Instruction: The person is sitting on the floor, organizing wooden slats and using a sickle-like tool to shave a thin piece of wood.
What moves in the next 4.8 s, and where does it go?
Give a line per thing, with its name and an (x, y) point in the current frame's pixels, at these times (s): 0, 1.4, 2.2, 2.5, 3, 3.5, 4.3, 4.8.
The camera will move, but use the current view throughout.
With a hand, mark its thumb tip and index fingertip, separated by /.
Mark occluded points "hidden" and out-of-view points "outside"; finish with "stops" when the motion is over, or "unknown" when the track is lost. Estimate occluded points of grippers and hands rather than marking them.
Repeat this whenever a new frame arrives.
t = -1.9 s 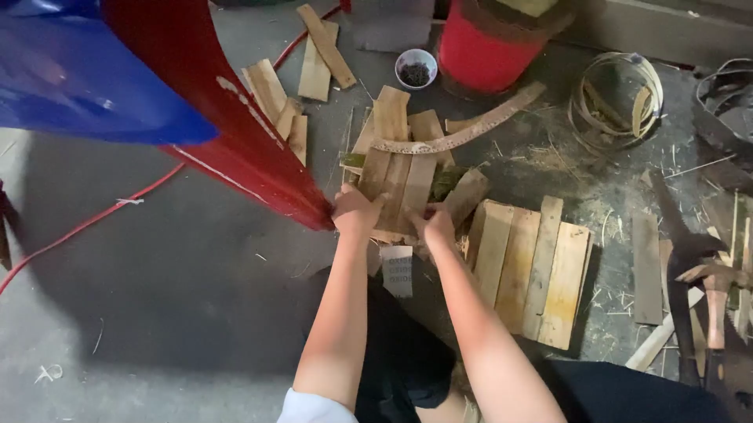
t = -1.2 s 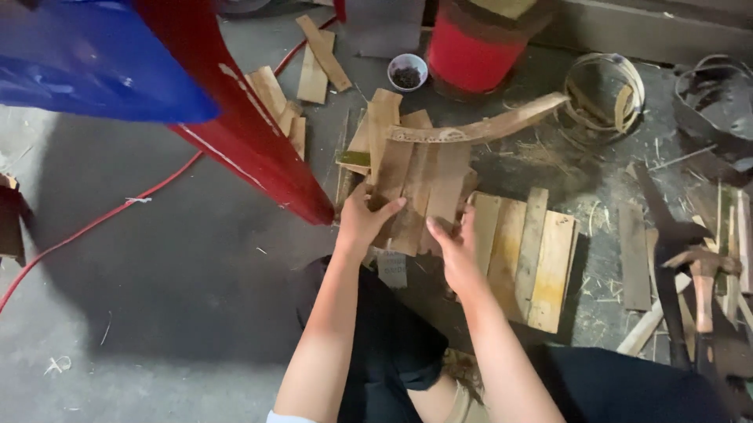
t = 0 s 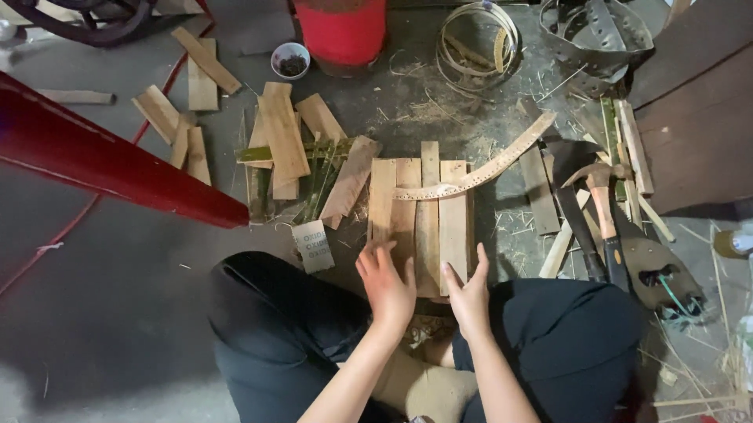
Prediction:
left hand: (408, 262)/(394, 245) (453, 240)/(451, 210) (451, 248)/(453, 207) (454, 250)/(449, 209) (391, 274)/(377, 271) (379, 287)/(341, 256) (273, 266)/(283, 240) (291, 229)/(289, 223)
right hand: (445, 260)/(481, 245) (444, 219)/(446, 192) (430, 221)/(440, 197) (464, 245)/(482, 219) (454, 281)/(474, 273) (489, 279)/(503, 269) (522, 318)/(539, 296) (539, 300)/(555, 279)

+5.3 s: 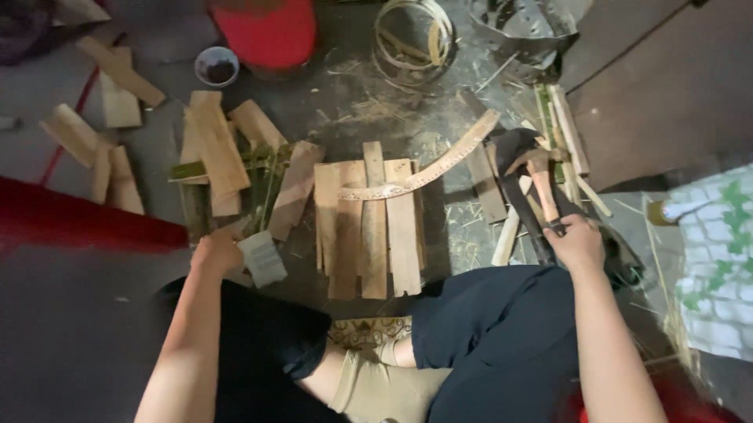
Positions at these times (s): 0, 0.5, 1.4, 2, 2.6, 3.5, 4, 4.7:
claw hammer: (548, 206) (555, 198) (442, 271) (434, 251) (425, 248) stops
left hand: (236, 254)/(240, 242) (224, 223)/(203, 204) (406, 233)/(386, 200) (409, 226)/(387, 195) (407, 228)/(389, 199) stops
right hand: (546, 232)/(563, 223) (556, 213)/(577, 208) (435, 277)/(436, 293) (426, 256)/(426, 268) (420, 253)/(420, 265) (412, 255)/(414, 266) (416, 253)/(416, 268) (413, 260)/(413, 272)

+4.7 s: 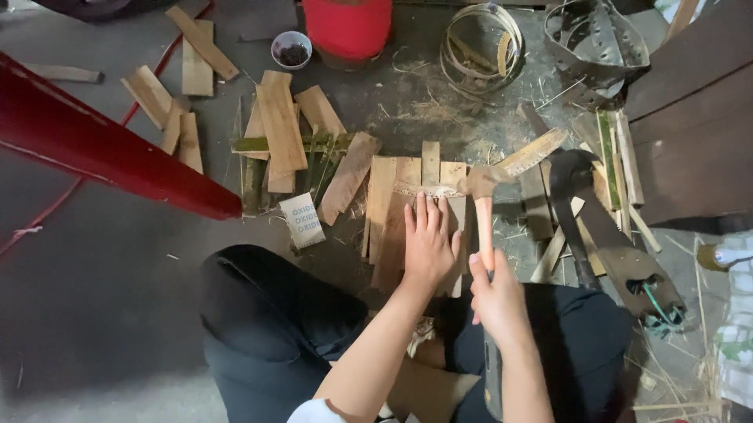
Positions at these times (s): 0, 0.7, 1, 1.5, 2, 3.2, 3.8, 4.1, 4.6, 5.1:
claw hammer: (486, 251) (486, 254) (481, 256) (476, 253) (473, 249) (456, 261) (432, 248) (431, 252) (463, 273) (446, 280)
left hand: (461, 233)/(443, 200) (461, 234)/(440, 200) (461, 234)/(440, 201) (461, 233)/(439, 200) (462, 236)/(440, 201) (401, 257)/(387, 227) stops
right hand: (474, 260)/(470, 271) (475, 261)/(469, 271) (471, 262)/(466, 274) (467, 261)/(463, 274) (463, 257)/(460, 267) (442, 269)/(444, 285) (422, 262)/(422, 267) (421, 266)/(420, 269) (451, 286)/(449, 294) (438, 286)/(438, 305)

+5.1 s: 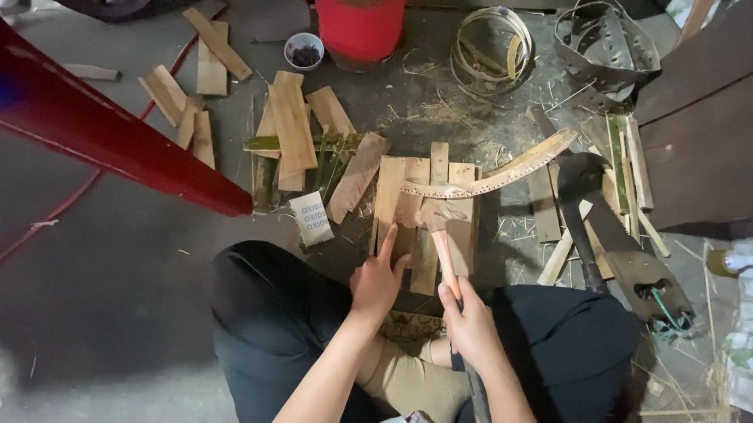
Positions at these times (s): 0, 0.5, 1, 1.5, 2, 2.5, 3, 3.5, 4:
claw hammer: (451, 280) (432, 259) (432, 255) (441, 269) (438, 264) (435, 265) (453, 257) (428, 249) (453, 261)
right hand: (442, 285)/(442, 304) (428, 268)/(424, 278) (426, 262)/(426, 276) (436, 279)/(429, 291) (434, 274)/(427, 286) (424, 274)/(429, 284) (442, 264)/(443, 277) (416, 261)/(420, 261) (439, 273)/(437, 270)

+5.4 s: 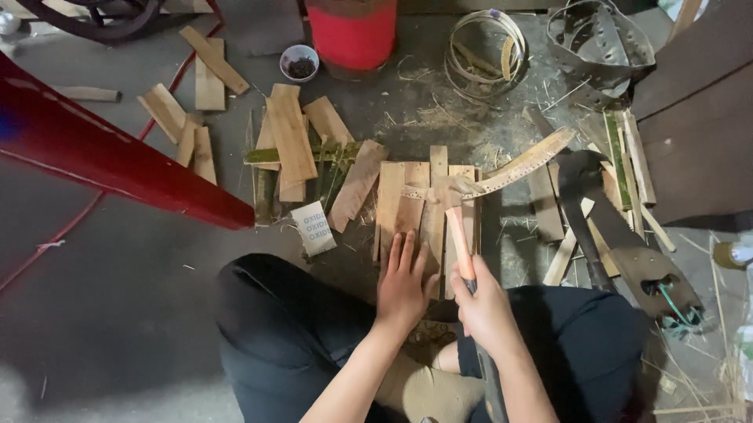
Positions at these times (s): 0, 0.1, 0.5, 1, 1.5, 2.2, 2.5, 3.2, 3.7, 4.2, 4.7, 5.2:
claw hammer: (464, 260) (456, 256) (460, 252) (460, 257) (495, 288) (475, 262) (478, 257) (500, 277) (502, 254) (501, 257) (600, 271) (655, 293)
left hand: (439, 272)/(426, 241) (438, 273)/(426, 241) (438, 275)/(426, 246) (438, 272)/(426, 242) (440, 271)/(426, 241) (465, 286)/(452, 244) (464, 284)/(450, 242) (468, 286)/(461, 245) (465, 289)/(458, 250) (463, 286)/(457, 250) (460, 291)/(450, 247) (402, 305)/(376, 265)
right hand: (454, 274)/(452, 278) (447, 268)/(444, 269) (449, 269)/(449, 267) (452, 272)/(450, 272) (484, 305)/(478, 303) (465, 278)/(461, 276) (468, 275)/(465, 276) (487, 292)/(483, 291) (490, 268)/(488, 266) (488, 275)/(484, 271) (580, 283)/(583, 276) (639, 302)/(652, 300)

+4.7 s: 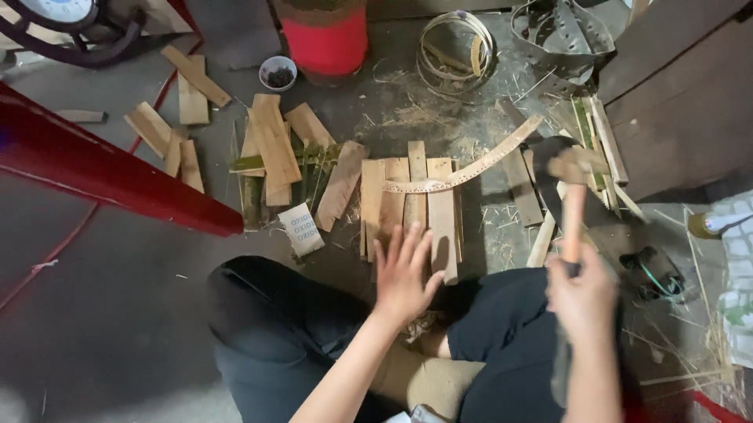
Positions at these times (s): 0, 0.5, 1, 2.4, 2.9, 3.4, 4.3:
wooden slat panel with curved strip: (414, 219) (414, 219) (414, 219) (369, 255) (375, 265) (381, 264) (266, 149)
claw hammer: (571, 242) (633, 265) (622, 261) (622, 261) (622, 261) (622, 261) hidden
left hand: (443, 275)/(431, 234) (389, 292)/(361, 256) (402, 265)/(374, 237) (332, 238)/(373, 217) (317, 245)/(370, 234) (373, 263)/(375, 255) (266, 153)/(243, 131)
right hand: (554, 256)/(558, 250) (620, 275)/(633, 272) (461, 266)/(467, 274) (364, 345)/(373, 314) (404, 303)/(433, 261) (399, 298)/(411, 272) (279, 191)/(281, 160)

